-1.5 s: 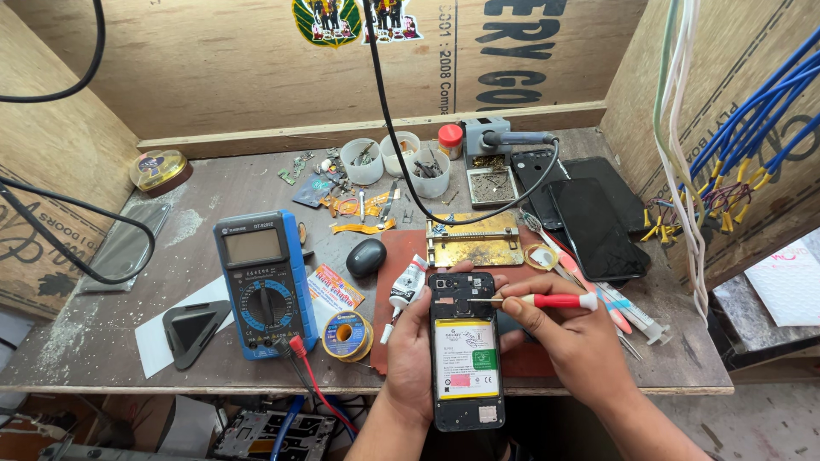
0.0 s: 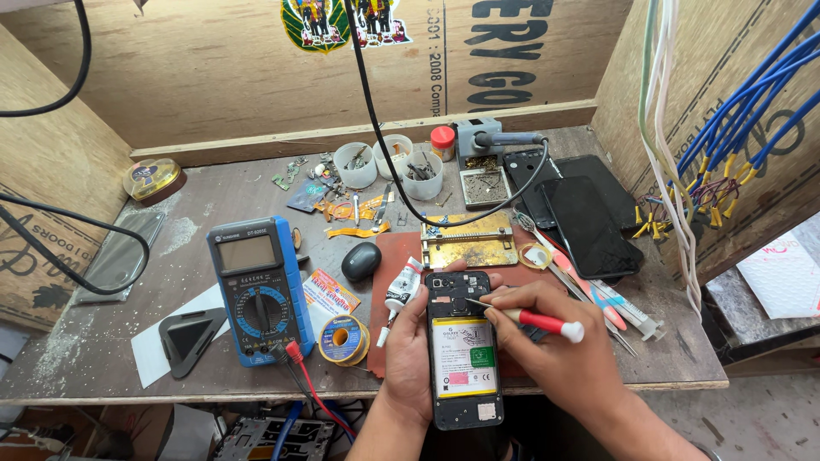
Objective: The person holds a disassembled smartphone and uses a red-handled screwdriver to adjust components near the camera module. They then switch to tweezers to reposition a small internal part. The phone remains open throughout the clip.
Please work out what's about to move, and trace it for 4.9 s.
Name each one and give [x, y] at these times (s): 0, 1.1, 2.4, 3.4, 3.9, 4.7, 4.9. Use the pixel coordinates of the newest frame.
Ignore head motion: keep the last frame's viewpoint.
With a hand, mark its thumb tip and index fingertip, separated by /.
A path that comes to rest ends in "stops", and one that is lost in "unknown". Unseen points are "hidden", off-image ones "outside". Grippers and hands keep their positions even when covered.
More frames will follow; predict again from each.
red-handled screwdriver: [528, 318] [531, 282] [532, 285] [591, 294] [530, 309] [544, 249] [575, 249]
right hand: [493, 317]/[499, 301] [503, 291]/[503, 292] [505, 298]/[503, 289] [574, 302]/[551, 292] [524, 330]/[510, 289] [501, 275]/[538, 236] [526, 272]/[558, 238]

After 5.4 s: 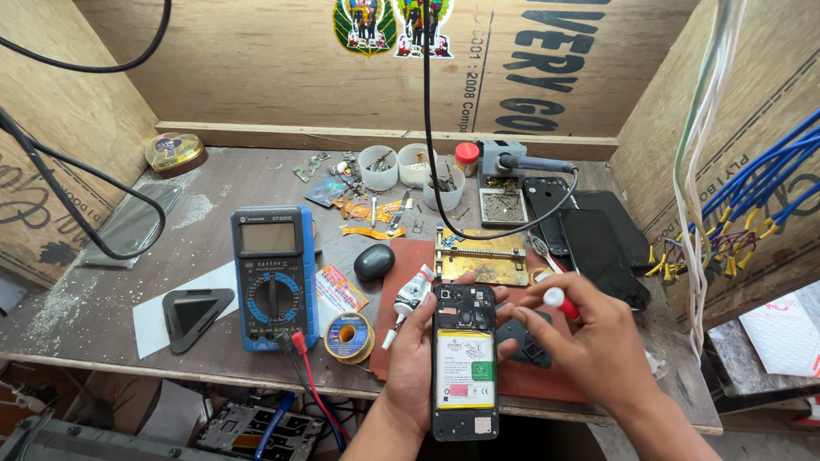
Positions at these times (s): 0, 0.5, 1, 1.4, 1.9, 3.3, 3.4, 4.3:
red-handled screwdriver: [569, 310] [496, 331] [478, 341] [492, 361] [495, 348] [499, 352] [508, 345] [669, 320]
left hand: [431, 295]/[473, 276] [431, 295]/[472, 277] [430, 298]/[468, 282] [436, 305]/[477, 285] [432, 300]/[471, 280] [431, 305]/[470, 284] [428, 301]/[467, 278] [414, 302]/[463, 279]
right hand: [521, 315]/[535, 293] [476, 327]/[482, 310] [473, 339]/[477, 321] [478, 326]/[487, 323] [473, 329]/[477, 315] [473, 328]/[484, 324] [476, 324]/[480, 317] [653, 325]/[639, 311]

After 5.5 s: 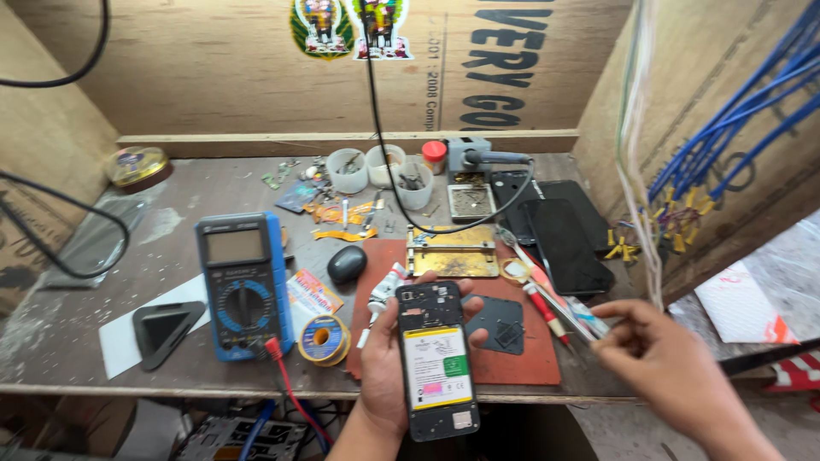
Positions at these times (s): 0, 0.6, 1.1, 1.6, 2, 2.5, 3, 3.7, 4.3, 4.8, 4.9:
open smartphone with exposed battery: [437, 360] [444, 356] [483, 438] [495, 454] [494, 456] [491, 457] [494, 459] outside stops
metal tweezers: [573, 320] [601, 367] [634, 415] [632, 399] [634, 399] [643, 392] [648, 380] [671, 387] [680, 401] [680, 428] [678, 424]
left hand: [388, 297]/[433, 273] [398, 290]/[445, 265] [422, 370]/[489, 340] [428, 376]/[496, 353] [428, 378]/[496, 354] [433, 376]/[493, 355] [437, 377]/[499, 361] [455, 385]/[517, 379] stops
right hand: [599, 345]/[602, 318] [603, 405]/[581, 378] [562, 431]/[570, 405] [555, 435]/[573, 408] [552, 440]/[569, 418] [561, 437]/[573, 411] [556, 436]/[555, 409] [551, 447]/[584, 415] [556, 444]/[605, 420] [560, 448]/[622, 435] [559, 447]/[617, 430]

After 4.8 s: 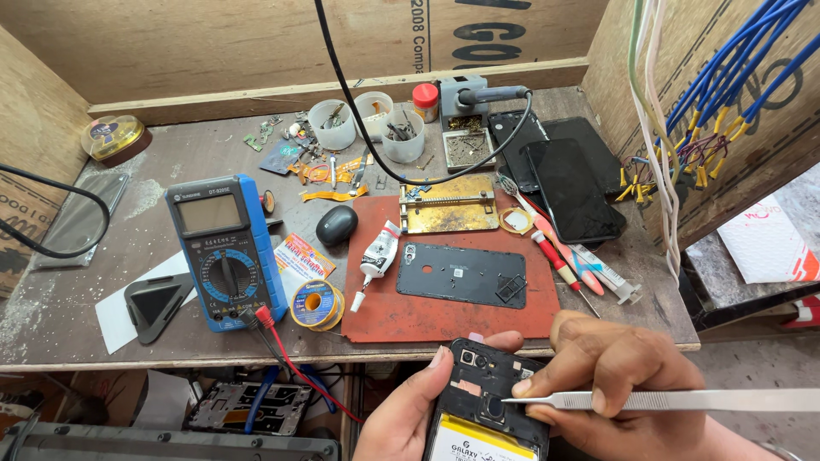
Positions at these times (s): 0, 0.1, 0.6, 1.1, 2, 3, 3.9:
metal tweezers: [666, 401] [665, 397] [672, 413] [678, 401] [596, 439] [573, 441] [575, 440]
left hand: [438, 349]/[511, 342] [438, 350]/[509, 343] [443, 358]/[512, 346] [439, 358]/[507, 335] [426, 344]/[492, 317] stops
right hand: [549, 410]/[613, 397] [548, 409]/[608, 392] [561, 411]/[633, 389] [604, 407]/[601, 372] [536, 424]/[553, 397] [515, 429]/[537, 417] [519, 423]/[552, 417]

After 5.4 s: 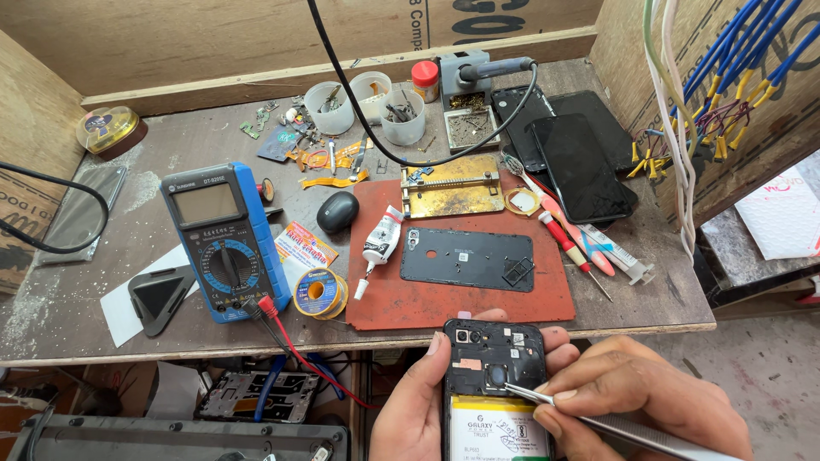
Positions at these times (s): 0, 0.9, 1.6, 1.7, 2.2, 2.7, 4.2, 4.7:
open smartphone with exposed battery: [498, 410] [500, 404] [451, 308] [444, 283] [426, 272] [432, 272] [434, 268] [429, 264]
red-handled screwdriver: [573, 252] [573, 252] [573, 252] [573, 252] [573, 252] [573, 252] [577, 204] [510, 232]
metal tweezers: [615, 428] [666, 395] [637, 291] [672, 275] [610, 156] [558, 131] stops
left hand: [435, 336]/[500, 312] [435, 332]/[501, 301] [393, 235]/[453, 209] [388, 212]/[443, 188] [369, 215]/[413, 187] [375, 212]/[417, 188] [377, 207]/[422, 182] [368, 207]/[411, 181]
right hand: [544, 399]/[568, 396] [592, 392]/[611, 375] [595, 311]/[594, 286] [607, 282]/[615, 255] [595, 210]/[588, 186] [573, 258]/[588, 246] [570, 215]/[548, 223] [491, 257]/[485, 212]

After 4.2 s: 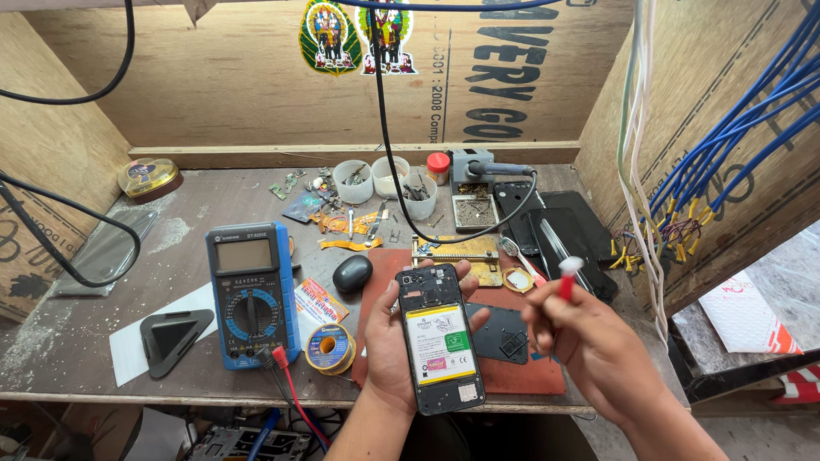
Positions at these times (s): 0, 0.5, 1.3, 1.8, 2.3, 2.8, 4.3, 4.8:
red-handled screwdriver: [564, 295] [507, 312] [503, 276] [497, 273] [505, 235] [495, 241] [487, 253] [489, 252]
left hand: [394, 281]/[434, 263] [387, 281]/[425, 261] [408, 278]/[446, 259] [415, 278]/[452, 262] [416, 277]/[459, 260] [418, 276]/[461, 260] [423, 278]/[471, 260] [423, 277]/[469, 261]
right hand: [558, 302]/[539, 307] [488, 333]/[484, 292] [467, 281]/[492, 250] [471, 274]/[477, 260] [500, 246]/[537, 191] [489, 249]/[524, 200] [492, 256]/[515, 240] [493, 253]/[512, 236]

